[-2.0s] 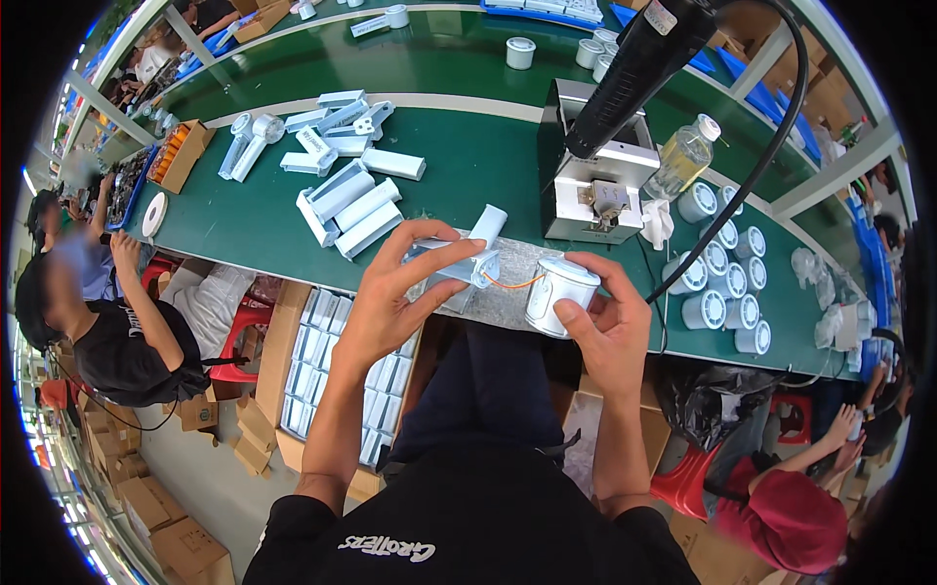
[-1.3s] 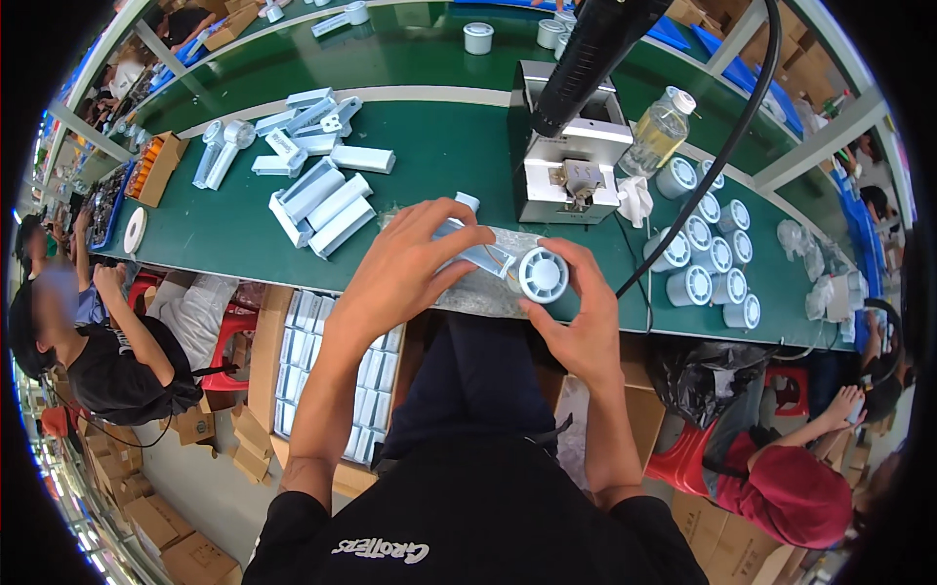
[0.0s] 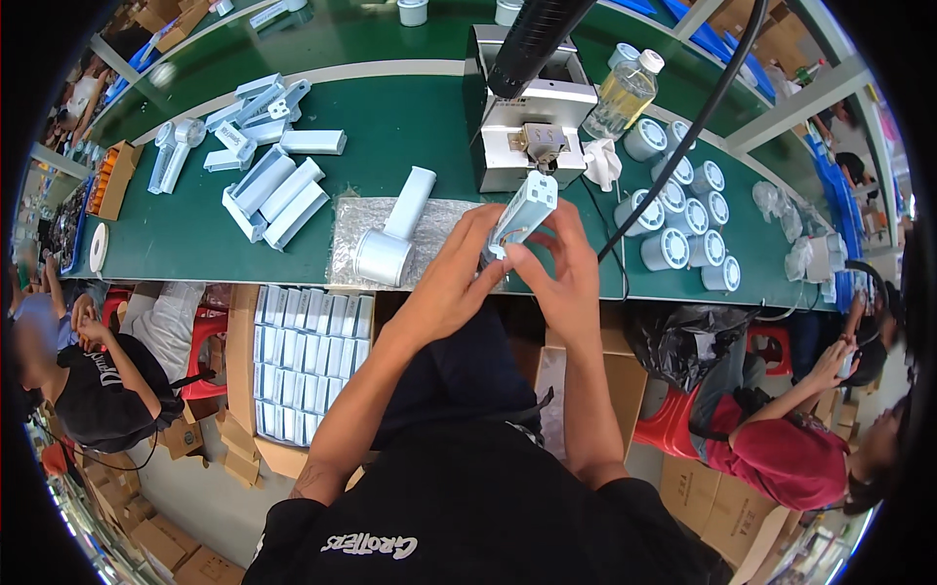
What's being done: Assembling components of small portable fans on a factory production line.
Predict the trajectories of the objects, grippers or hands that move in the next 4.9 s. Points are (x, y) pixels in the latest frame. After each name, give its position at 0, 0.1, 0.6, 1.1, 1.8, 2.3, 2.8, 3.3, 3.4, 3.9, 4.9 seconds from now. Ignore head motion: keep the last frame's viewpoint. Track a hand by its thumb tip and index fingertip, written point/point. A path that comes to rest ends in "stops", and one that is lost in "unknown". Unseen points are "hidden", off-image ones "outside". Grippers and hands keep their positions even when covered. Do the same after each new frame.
light blue fan handle shell: (523, 214) (520, 210) (519, 239) (523, 231) (529, 240) (500, 216) (497, 209) (496, 198) stops
black electric screwdriver: (534, 37) (534, 37) (534, 37) (534, 37) (534, 37) (705, 68) (657, 37) (687, 53) (735, 108) (700, 103) (699, 54)
left hand: (506, 261)/(502, 207) (508, 266)/(505, 209) (508, 270)/(489, 201) (513, 277)/(506, 212) (519, 277)/(510, 220) (505, 267)/(484, 213) (503, 261)/(483, 208) (504, 252)/(480, 200) stops
right hand: (514, 250)/(532, 192) (508, 239)/(518, 193) (518, 250)/(508, 209) (520, 251)/(513, 208) (557, 196)/(581, 134) (717, 60)/(689, 43) (721, 17)/(638, 23) (787, 103)/(662, 47) (827, 193)/(682, 70) (786, 221)/(623, 77) (792, 62)/(695, 28)

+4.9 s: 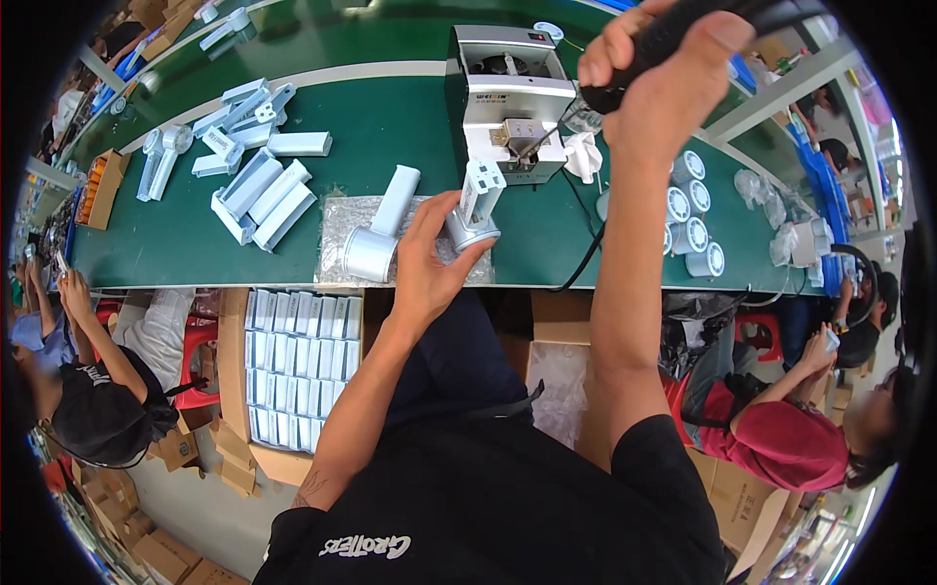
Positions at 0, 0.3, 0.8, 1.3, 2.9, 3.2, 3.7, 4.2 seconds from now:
black electric screwdriver: (674, 44) (619, 35) (716, 86) (646, 73) (621, 31) (645, 36) (706, 97) (678, 86)
right hand: (766, 48)/(670, 20) outside/(603, 17) (793, 149)/(638, 43) (741, 133)/(553, 45) outside/(602, 7) (676, 16)/(606, 20) (749, 182)/(570, 46) (646, 158)/(548, 65)

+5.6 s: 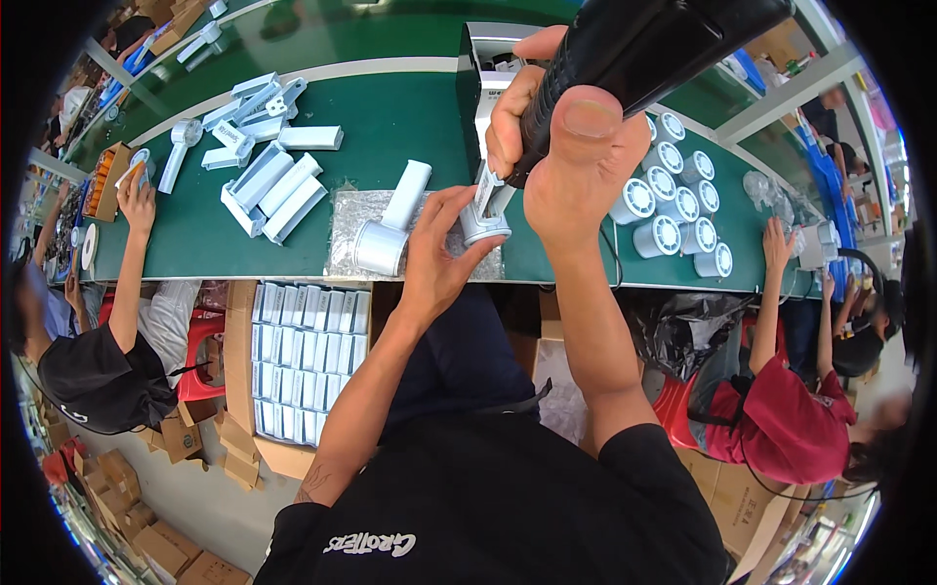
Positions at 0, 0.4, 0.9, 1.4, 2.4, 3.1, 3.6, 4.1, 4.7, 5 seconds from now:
light blue fan handle shell: (490, 190) (509, 190) (168, 153) (164, 178) stops
light blue round fan head: (485, 225) (493, 228) (213, 173) (176, 211) (190, 197) (177, 205) stops
black electric screwdriver: (630, 61) (777, 207) outside stops
blue plastic tray: hidden hidden hidden hidden hidden (847, 170) (757, 329) (638, 398) (605, 365) (620, 387)
light blue round fan head: (631, 200) (631, 200) (631, 200) (631, 200) (631, 200) (631, 200) (631, 200) (631, 200) (657, 322) (657, 341)
light blue round fan head: (656, 235) (656, 235) (656, 235) (656, 235) (656, 235) (656, 235) (656, 235) (656, 235) (653, 361) (652, 372)
left hand: (499, 241)/(478, 189) (507, 243)/(487, 190) (206, 172)/(214, 157) (189, 206)/(164, 208) (177, 211)/(178, 205) (251, 261)/(263, 246) (689, 351)/(701, 308) (652, 320)/(662, 279) (635, 365)/(662, 327) (635, 388)/(665, 347)
right hand: (588, 111)/(515, 47) (836, 268)/(749, 100) (590, 207)/(598, 182) (517, 275)/(517, 235) unknown

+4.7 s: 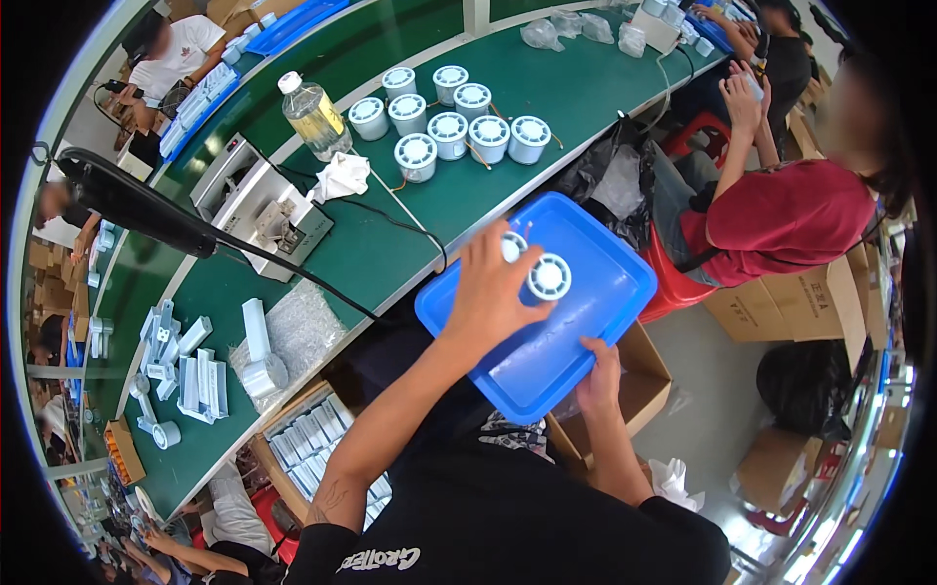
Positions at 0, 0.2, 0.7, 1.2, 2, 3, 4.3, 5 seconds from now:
blue plastic tray: (536, 307) (564, 314) (552, 305) (547, 298) (544, 319) (551, 287) (508, 244) (507, 242)
light blue round fan head: (508, 249) (526, 263) (510, 260) (502, 254) (497, 282) (502, 245) (461, 192) (470, 197)
light blue round fan head: (546, 279) (556, 289) (544, 280) (536, 274) (532, 297) (547, 269) (507, 204) (515, 210)
light blue round fan head: (416, 156) (416, 156) hidden hidden hidden (540, 199) (501, 159) (510, 166)
light blue round fan head: (448, 135) (448, 135) (448, 135) (456, 127) (583, 235) (581, 191) (540, 151) (543, 158)
light blue round fan head: (488, 137) (488, 137) (488, 137) (494, 138) (597, 275) (603, 233) (559, 187) (560, 194)
light blue round fan head: (529, 137) (529, 137) (529, 137) (529, 137) (529, 137) (525, 129) (560, 230) (566, 235)
light blue round fan head: (471, 102) (471, 102) (471, 102) (471, 102) (471, 102) hidden (511, 248) (519, 253)
left hand: (539, 294)/(528, 244) (559, 313)/(552, 255) (491, 158)/(470, 107) (503, 157)/(482, 115) (579, 294)/(603, 251) (533, 148)/(508, 117) (513, 320)/(487, 290) (483, 333)/(495, 322)
right hand: (586, 339)/(585, 319) (609, 354)/(612, 331) (598, 344)/(599, 323) (592, 337)/(595, 316) (593, 356)/(589, 328) (623, 330)/(619, 296) (612, 259)/(574, 247) (464, 95)/(468, 56)

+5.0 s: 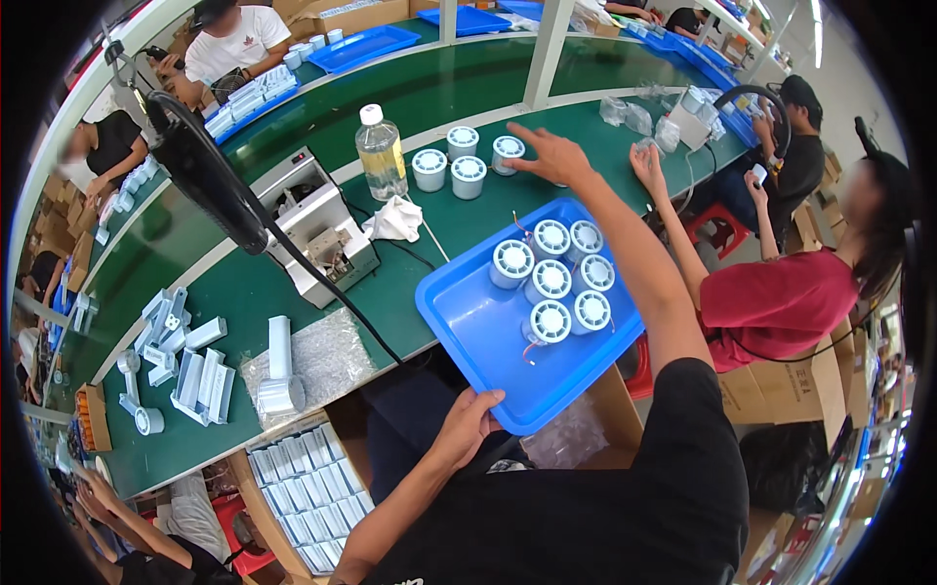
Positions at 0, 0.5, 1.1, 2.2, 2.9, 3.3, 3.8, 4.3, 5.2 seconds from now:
blue plastic tray: (534, 310) (532, 314) (541, 320) (529, 314) (534, 318) (533, 317) (523, 308) (545, 312) (531, 173)
light blue round fan head: (511, 263) (513, 261) hidden (503, 259) (509, 263) (514, 258) (504, 260) (528, 255) (485, 108)
light blue round fan head: (549, 282) (552, 280) (554, 272) (543, 277) (548, 280) (552, 277) (542, 275) (563, 278) (516, 144)
light blue round fan head: (549, 240) (550, 238) (518, 245) (540, 236) (547, 240) (553, 235) (545, 237) (574, 243) (504, 92)
light blue round fan head: (584, 240) (586, 238) (551, 234) (575, 235) (584, 236) (589, 236) (579, 236) (608, 254) (551, 121)
light blue round fan head: (593, 275) (596, 274) (582, 235) (588, 269) (593, 274) (598, 272) (588, 271) (608, 289) (555, 147)
light blue round fan head: (590, 312) (592, 313) (592, 269) hidden (589, 311) (593, 310) (584, 308) (594, 323) (577, 186)
light blue round fan head: (548, 322) (549, 322) hidden hidden (547, 321) (551, 318) (542, 315) (551, 316) (539, 180)
light blue round fan head: (507, 154) (526, 128) (447, 269) (459, 298) (459, 300) (460, 295) (448, 294) (466, 270) (460, 126)
light blue round fan head: (461, 143) (461, 143) (461, 143) (461, 143) (461, 143) (507, 183) (620, 289) (637, 318) (578, 228)
light blue round fan head: (467, 175) (467, 175) (467, 175) (539, 352) (569, 363) (568, 362) (557, 357) (555, 361) hidden
light blue round fan head: (429, 168) (429, 168) (429, 168) (495, 370) (522, 376) (520, 373) (509, 369) (504, 356) hidden
light blue round fan head: (608, 180) (608, 180) (484, 299) (492, 337) (491, 336) (491, 333) (481, 331) (486, 312) (484, 157)
left hand: (500, 390)/(509, 381) (502, 391)/(513, 381) (506, 389)/(513, 378) (497, 387)/(514, 372) (508, 398)/(511, 376) (504, 397)/(507, 373) (504, 396)/(499, 369) (490, 384)/(491, 353) (361, 426)/(382, 416)
right hand: (514, 162)/(523, 124) (518, 133)/(528, 106) (464, 291)/(478, 242) (510, 383)/(480, 333) (445, 154)/(440, 115) (503, 190)/(501, 156) (620, 271)/(632, 262) (651, 303)/(632, 297) (601, 238)/(583, 223)

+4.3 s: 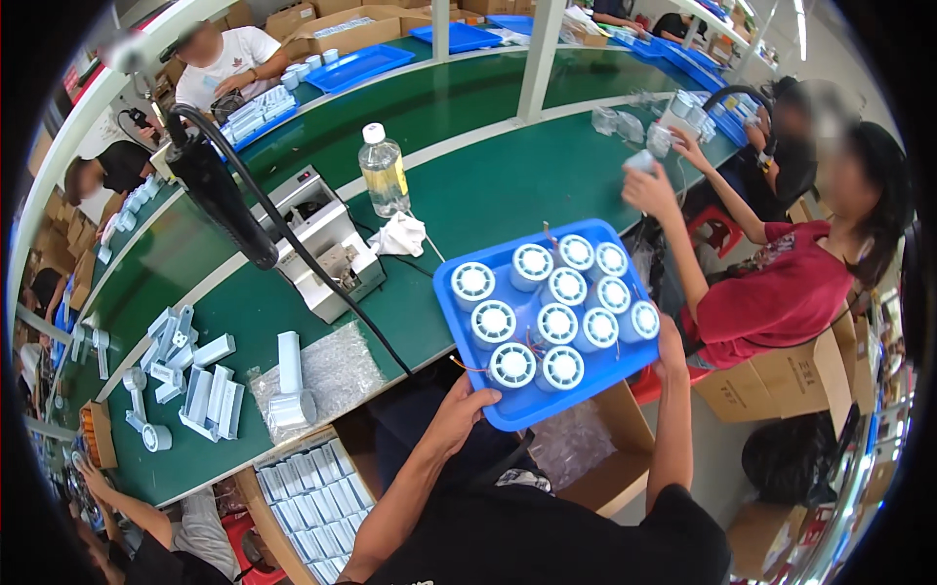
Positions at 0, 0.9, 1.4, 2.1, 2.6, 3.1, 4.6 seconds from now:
blue plastic tray: (549, 322) (527, 187) (486, 171) (462, 162) stops
blue plastic tray: (359, 67) (359, 67) (359, 67) (359, 67) (359, 67) (359, 67) (527, 197)
light blue round fan head: (530, 266) (488, 128) (425, 127) hidden hidden hidden (408, 127)
light blue round fan head: (565, 287) (518, 160) (465, 142) hidden hidden hidden (441, 142)
light blue round fan head: (574, 253) (504, 111) (450, 119) hidden hidden hidden (432, 119)
light blue round fan head: (608, 262) (548, 137) (477, 113) hidden hidden hidden hidden
light blue round fan head: (609, 295) (554, 161) (497, 146) hidden hidden hidden hidden
light blue round fan head: (597, 329) (575, 198) (496, 169) hidden hidden hidden hidden
light blue round fan head: (555, 325) (537, 194) (459, 163) hidden hidden hidden (441, 164)
light blue round fan head: (471, 284) (465, 145) (435, 146) hidden hidden hidden (406, 146)
light blue round fan head: (638, 322) (577, 238) (527, 174) hidden hidden hidden hidden
light blue round fan head: (492, 323) (487, 174) hidden hidden hidden hidden hidden
left hand: (498, 392)/(498, 364) (373, 439)/(393, 429) (260, 476)/(275, 467) (269, 450)/(274, 458) (272, 461)/(280, 472) (256, 447)/(271, 455) (520, 429)/(494, 343)
right hand: (651, 307)/(632, 303) (599, 246)/(582, 233) (510, 206)/(493, 220) (372, 86)/(384, 85) (371, 102)/(377, 96) (365, 100)/(376, 89) (478, 260)/(482, 184)

